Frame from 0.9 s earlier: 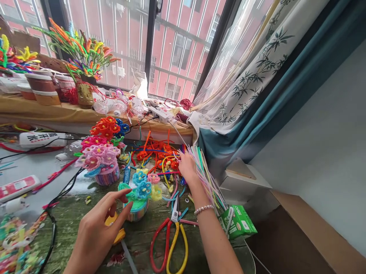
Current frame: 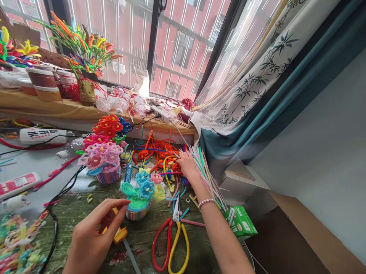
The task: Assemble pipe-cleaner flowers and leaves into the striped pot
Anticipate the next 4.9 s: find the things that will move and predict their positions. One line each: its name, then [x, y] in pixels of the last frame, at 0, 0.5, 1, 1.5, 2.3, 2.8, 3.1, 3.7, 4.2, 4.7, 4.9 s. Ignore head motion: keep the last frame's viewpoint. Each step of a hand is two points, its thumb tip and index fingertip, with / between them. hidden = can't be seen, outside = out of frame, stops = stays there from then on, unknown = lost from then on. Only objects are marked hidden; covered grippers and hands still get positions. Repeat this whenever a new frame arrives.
pink pipe-cleaner flower: hidden hidden hidden [172, 142] [104, 176] [124, 182] [125, 180] [132, 190] [129, 195] [127, 191] [128, 191]
left hand: [131, 210]/[130, 205] [129, 211]/[128, 208] [129, 209]/[128, 206] [124, 193]/[125, 188] [129, 194]/[128, 193] [135, 197]/[138, 195] [136, 198]/[138, 195] [138, 199]/[143, 198] [136, 199]/[140, 198] [138, 198]/[138, 196] [138, 195]/[135, 203]

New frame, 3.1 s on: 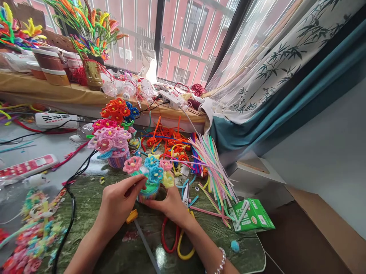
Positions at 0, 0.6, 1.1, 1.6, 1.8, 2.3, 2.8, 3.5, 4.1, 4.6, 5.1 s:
pink pipe-cleaner flower: [133, 164] [139, 175] [137, 179] [135, 176] [136, 176] [143, 175] [139, 176] [149, 167] [155, 163] [153, 167] [145, 173]
blue pipe-cleaner flower: [156, 175] [155, 178] [155, 180] [156, 177] [157, 177] [160, 176] [158, 176] [162, 174] [166, 172] [166, 176] [161, 175]
left hand: [144, 183]/[146, 180] [146, 184]/[151, 184] [144, 184]/[148, 184] [146, 183]/[146, 181] [146, 180]/[143, 187] [150, 181]/[147, 186] [147, 181]/[145, 187] [149, 177]/[150, 182] [148, 175]/[150, 184] [148, 178]/[148, 188] [148, 180]/[146, 182]
right hand: [139, 204]/[151, 173] [139, 204]/[146, 182] [139, 204]/[147, 184] [142, 205]/[147, 183] stops

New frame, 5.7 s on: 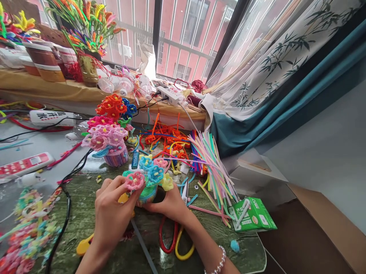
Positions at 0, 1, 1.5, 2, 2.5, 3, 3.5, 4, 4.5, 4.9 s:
striped pot with pipe-cleaner flowers: [146, 194] [150, 193] [152, 193] [148, 201] [148, 201] [149, 202] [147, 206] [148, 206] [148, 204] [150, 204]
pink pipe-cleaner flower: [134, 180] [139, 174] [142, 170] [135, 171] [138, 173] [150, 184] [157, 184] [158, 189] [140, 178] [139, 178]
blue pipe-cleaner flower: [156, 174] [157, 173] [159, 171] [138, 183] [130, 191] [131, 194] [146, 200] [160, 208] [154, 185] [156, 190]
left hand: [144, 184]/[142, 187] [145, 185]/[144, 185] [147, 183]/[147, 185] [135, 196]/[136, 202] [137, 194]/[133, 207] [140, 197]/[138, 208] [142, 197]/[144, 202] [143, 196]/[146, 201] [145, 194]/[138, 204] [146, 195]/[137, 211]
right hand: [140, 206]/[143, 186] [140, 207]/[144, 185] [138, 207]/[145, 183] [132, 218]/[141, 185] [133, 219]/[141, 200] [139, 217]/[144, 193] [144, 221]/[142, 197] [143, 221]/[141, 194] [143, 221]/[143, 199] [142, 222]/[146, 204]

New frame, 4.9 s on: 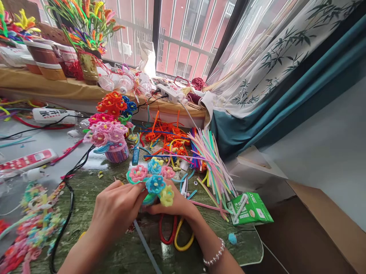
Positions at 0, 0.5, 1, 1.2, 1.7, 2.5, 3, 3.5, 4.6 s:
striped pot with pipe-cleaner flowers: [150, 198] [150, 197] [149, 198] [148, 196] [148, 194] [147, 198] [143, 203] stops
pink pipe-cleaner flower: [138, 173] [146, 168] [138, 171] [139, 173] [138, 174] [138, 175] [138, 176] [135, 177] [131, 186]
blue pipe-cleaner flower: [156, 184] [163, 177] [153, 182] [143, 196] [137, 207] [145, 193] [146, 194] [147, 191] [147, 195]
left hand: [146, 188]/[137, 204] [152, 184]/[150, 190] [143, 186]/[135, 204] [138, 190]/[133, 207] [139, 192]/[145, 194] [138, 192]/[141, 199] [134, 195]/[139, 191] [138, 186]/[140, 174] [141, 189]/[141, 173]
right hand: [142, 214]/[146, 198] [141, 215]/[144, 197] [141, 213]/[144, 198] [143, 215]/[144, 198] [140, 218]/[139, 197] [143, 216]/[140, 192] [171, 188]/[177, 184] [158, 194]/[157, 172] [140, 206]/[158, 155]

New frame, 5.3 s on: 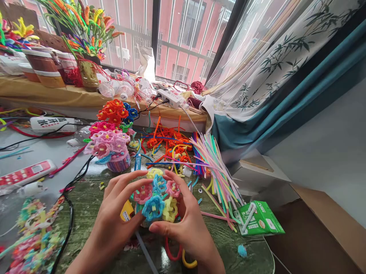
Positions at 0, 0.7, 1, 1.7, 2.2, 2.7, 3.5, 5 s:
pink pipe-cleaner flower: [142, 193] [144, 193] [140, 193] [136, 195] [136, 193] [138, 193] [143, 190] [139, 191]
blue pipe-cleaner flower: [153, 209] [156, 209] [156, 209] [156, 209] [159, 214] [153, 219] [157, 205] [152, 206]
left hand: [139, 203]/[151, 183] [149, 194]/[148, 186] [148, 199]/[148, 187] [148, 200]/[147, 192] [146, 200]/[145, 189] [148, 198]/[147, 188] [149, 196]/[150, 181] [151, 204]/[147, 182]
right hand: [149, 229]/[165, 173] [154, 194]/[156, 175] [147, 186]/[149, 171] [135, 196]/[151, 178] [147, 198]/[151, 186] [143, 205]/[144, 180] [148, 218]/[173, 166] [157, 218]/[185, 185]

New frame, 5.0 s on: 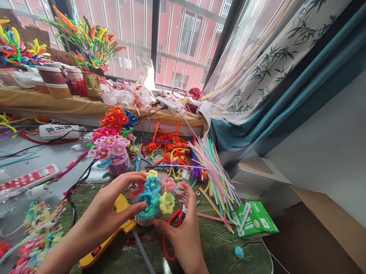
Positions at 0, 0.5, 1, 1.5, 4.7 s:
striped pot with pipe-cleaner flowers: [146, 214] [149, 207] [154, 173] [150, 180] [153, 187]
pink pipe-cleaner flower: [136, 190] [133, 182] [141, 147] [129, 155] [135, 159]
blue pipe-cleaner flower: [148, 202] [146, 192] [160, 155] [135, 164] [133, 171]
left hand: [147, 202]/[144, 182] [143, 191]/[143, 166] [133, 195]/[131, 177] [141, 171]/[135, 182] [145, 179]/[143, 189]
right hand: [154, 218]/[182, 186] [139, 219]/[150, 196] [144, 188]/[156, 168] [139, 194]/[149, 170] [139, 197]/[156, 175]

